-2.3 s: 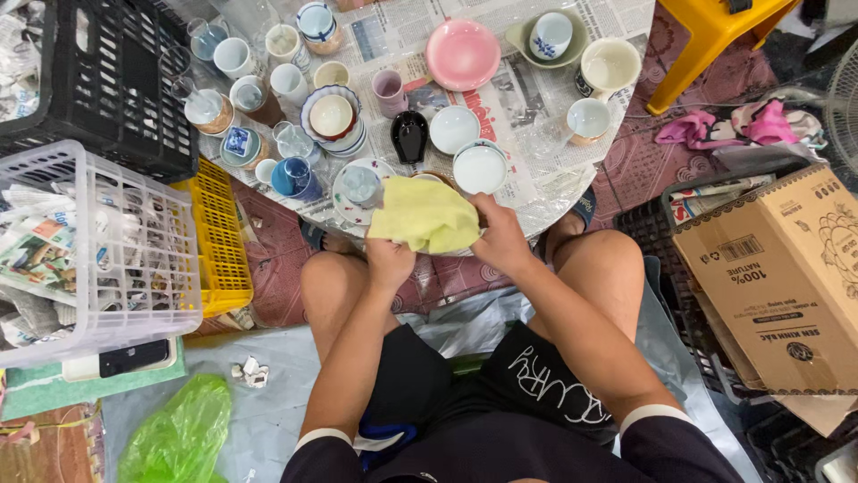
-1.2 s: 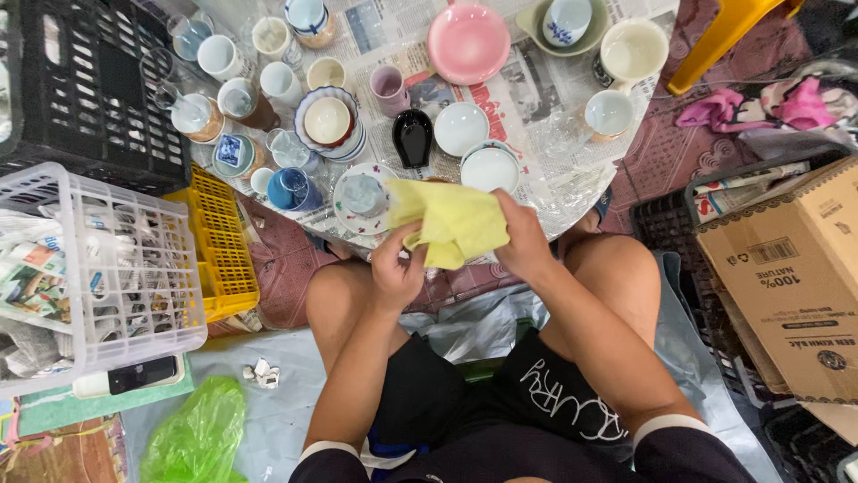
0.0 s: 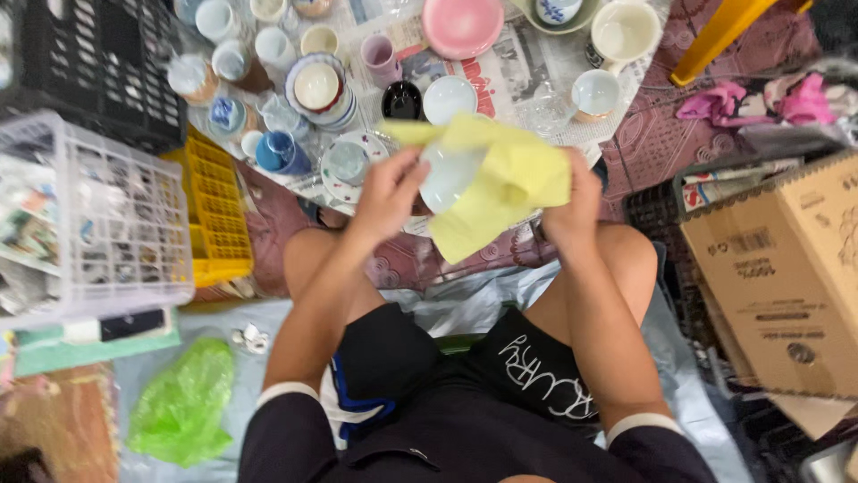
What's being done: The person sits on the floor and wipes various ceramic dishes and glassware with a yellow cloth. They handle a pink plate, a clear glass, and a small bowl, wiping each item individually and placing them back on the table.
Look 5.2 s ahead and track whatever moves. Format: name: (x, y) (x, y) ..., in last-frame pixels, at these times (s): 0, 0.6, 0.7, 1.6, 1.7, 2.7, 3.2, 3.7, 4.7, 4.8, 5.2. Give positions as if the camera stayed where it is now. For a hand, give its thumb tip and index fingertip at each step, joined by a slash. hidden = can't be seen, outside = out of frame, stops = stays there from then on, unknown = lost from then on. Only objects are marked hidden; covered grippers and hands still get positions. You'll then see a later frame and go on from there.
yellow cloth: (496, 181) (479, 222) (478, 223) (470, 202) (475, 206) (509, 159) (425, 149) (382, 174) (409, 168) (416, 159) (461, 160)
pink plate: (463, 21) (463, 21) (463, 21) (463, 21) (463, 21) hidden (418, 132) (381, 135) (367, 155) (380, 162) (407, 178)
small white dish: (453, 177) (439, 75) (442, 79) (443, 83) (453, 96) stops
left hand: (430, 162)/(434, 149) (413, 70)/(415, 62) (419, 70)/(420, 61) (431, 72)/(425, 63) (438, 64)/(435, 52) unknown
right hand: (544, 169)/(540, 156) (492, 220)/(499, 207) (490, 217)/(497, 204) (501, 194)/(506, 182) (503, 191)/(507, 182) (556, 134)/(561, 117) (436, 175)/(441, 130) (377, 265)/(382, 194) (415, 229)/(409, 175) (420, 214)/(417, 159) (470, 183)/(484, 140)

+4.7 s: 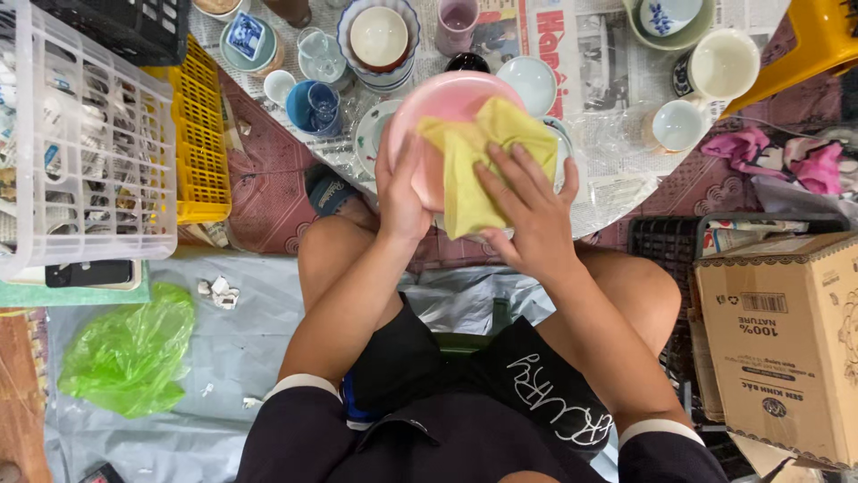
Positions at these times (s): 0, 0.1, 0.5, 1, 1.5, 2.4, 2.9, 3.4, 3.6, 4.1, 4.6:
yellow cloth: (485, 161) (498, 153) (541, 163) (412, 243) (405, 228) (474, 212) (410, 249) (395, 228) (408, 220) (441, 216) (517, 199)
pink plate: (453, 140) (467, 152) (492, 176) (440, 174) (395, 178) (460, 246) (442, 175) (391, 178) (391, 179) (431, 192) (468, 194)
left hand: (417, 144)/(414, 113) (424, 148)/(424, 118) (436, 154)/(452, 129) (444, 148)/(477, 143) (432, 156)/(452, 153) (497, 219)/(494, 176) (434, 174)/(471, 157) (409, 150)/(446, 143) (412, 149)/(446, 149) (450, 173)/(472, 163) (425, 144)/(442, 145)
right hand: (476, 230)/(482, 169) (487, 216)/(499, 153) (552, 194)/(569, 145) (442, 262)/(443, 219) (440, 250)/(438, 199) (486, 268)/(508, 168) (440, 276)/(427, 246) (433, 249)/(403, 230) (446, 246)/(424, 212) (463, 232)/(457, 211) (498, 213)/(495, 173)

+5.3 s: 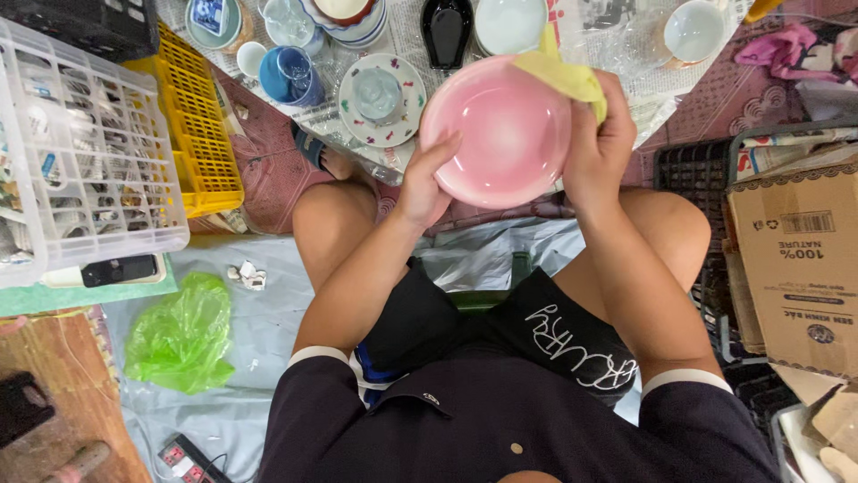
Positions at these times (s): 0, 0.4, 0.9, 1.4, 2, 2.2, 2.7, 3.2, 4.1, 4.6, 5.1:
yellow cloth: (566, 75) (515, 75) (468, 138) (493, 102) (485, 132) (486, 133) (498, 159) (526, 92) (448, 139) (474, 117) (447, 170)
pink plate: (497, 131) (485, 143) (470, 87) (456, 91) (469, 81) (453, 83) (503, 104) (504, 106) (434, 88) (465, 127) (447, 87)
left hand: (458, 142)/(468, 111) (474, 151)/(480, 91) (404, 110)/(456, 91) (442, 132)/(446, 94) (445, 128)/(457, 111) (428, 128)/(445, 110) (477, 147)/(488, 118) (477, 119)/(485, 78) (371, 110)/(406, 80) (439, 155)/(450, 98) (358, 99)/(406, 73)
right hand: (579, 99)/(578, 69) (500, 139)/(518, 70) (458, 211)/(435, 172) (521, 144)/(518, 119) (527, 144)/(527, 135) (577, 116)/(590, 100) (524, 162)/(539, 112) (549, 132)/(556, 94) (476, 171)/(452, 132) (468, 165)/(490, 87) (464, 207)/(433, 163)

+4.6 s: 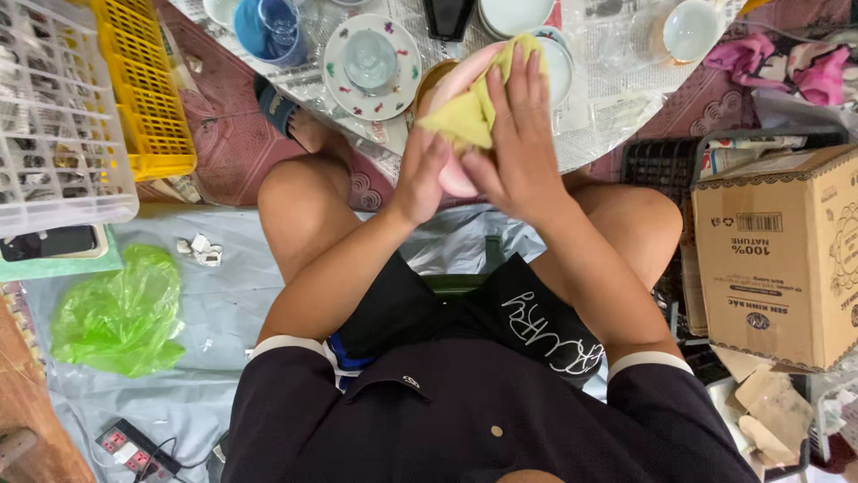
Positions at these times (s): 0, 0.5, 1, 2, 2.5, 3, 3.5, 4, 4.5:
yellow cloth: (476, 105) (444, 158) (509, 119) (556, 119) (489, 133) (407, 130) (447, 145) (586, 89) (587, 92)
pink plate: (466, 114) (449, 70) (455, 79) (503, 142) (518, 106) (447, 80) (477, 79) (485, 111) (492, 132)
left hand: (439, 141)/(452, 82) (354, 73)/(407, 50) (370, 94)/(413, 48) (495, 181)/(506, 108) (485, 156)/(493, 102) (378, 124)/(414, 100) (399, 105)/(429, 77) (414, 121)/(442, 83) (443, 100)/(442, 65)
right hand: (466, 155)/(496, 75) (457, 198)/(431, 149) (520, 136)/(528, 71) (528, 128)/(628, 63) (487, 180)/(537, 66) (446, 174)/(424, 137) (459, 178)/(446, 137) (607, 114)/(582, 75) (587, 136)/(564, 95)

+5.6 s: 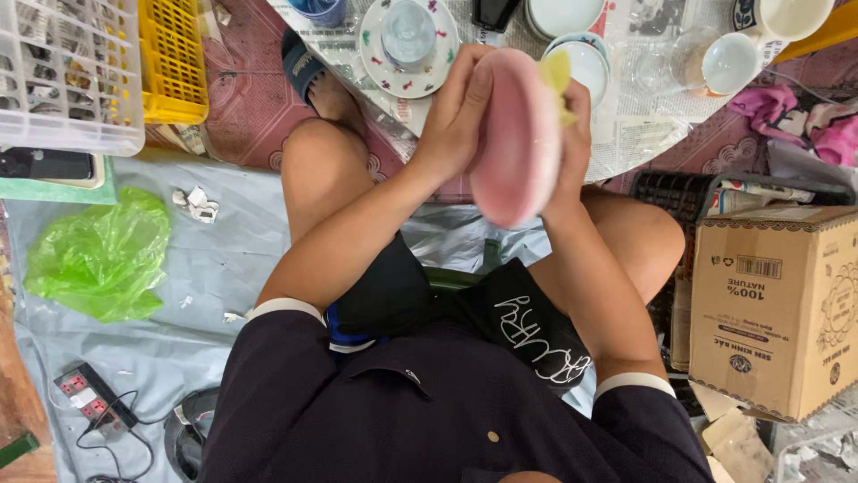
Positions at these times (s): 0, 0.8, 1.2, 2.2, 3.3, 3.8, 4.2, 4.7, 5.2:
yellow cloth: (559, 78) (633, 76) (544, 80) (619, 104) (592, 160) (594, 140) (631, 97) (738, 77) (757, 57)
pink plate: (515, 137) (547, 111) (528, 113) (510, 61) outside outside outside outside outside
clear drinking glass: (668, 67) (668, 67) (668, 67) (668, 67) (668, 67) (668, 67) (668, 67) (618, 30) outside
left hand: (488, 73)/(503, 64) (504, 97)/(519, 69) (508, 89)/(515, 66) (435, 50)/(466, 38) outside outside outside (709, 82)/(759, 34) outside
right hand: (540, 116)/(542, 82) (627, 105)/(631, 66) (527, 141)/(534, 82) (654, 99)/(646, 89) (633, 141)/(612, 124) (628, 127)/(612, 107) (687, 85)/(662, 63) (806, 78)/(796, 45) (819, 75)/(811, 32)

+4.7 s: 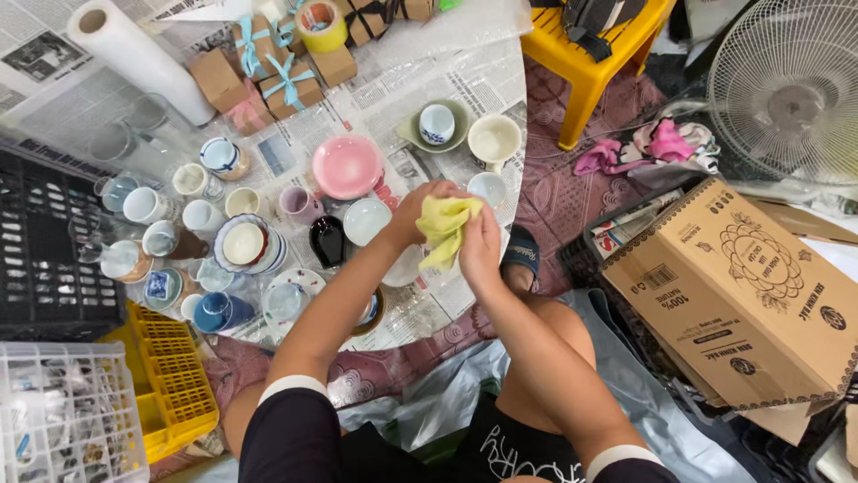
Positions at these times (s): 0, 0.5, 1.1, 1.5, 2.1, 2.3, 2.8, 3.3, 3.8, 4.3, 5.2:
yellow cloth: (445, 225) (444, 212) (355, 302) (371, 300) (382, 259) (367, 266) (344, 300) (326, 324) (323, 325) (331, 319) (302, 308)
clear drinking glass: (395, 221) (321, 244) (380, 322) (370, 320) (354, 346) (356, 389) (362, 312) hidden hidden hidden hidden
left hand: (458, 220)/(457, 186) (303, 271)/(284, 226) (376, 365)/(340, 304) (358, 368)/(329, 304) (312, 401)/(343, 333) (291, 448)/(355, 360) (363, 348)/(324, 303) (364, 335)/(341, 304) (342, 322)/(328, 294) (346, 326)/(295, 314) (363, 335)/(313, 317)
right hand: (474, 205)/(457, 194) (475, 202)/(456, 187) (372, 292)/(360, 273) (387, 281)/(371, 282) (432, 234)/(423, 242) (420, 242)/(413, 243) (403, 296)/(384, 287) (361, 326)/(351, 296) (366, 321)/(362, 318) (389, 284)/(390, 288) (365, 343)/(365, 336)

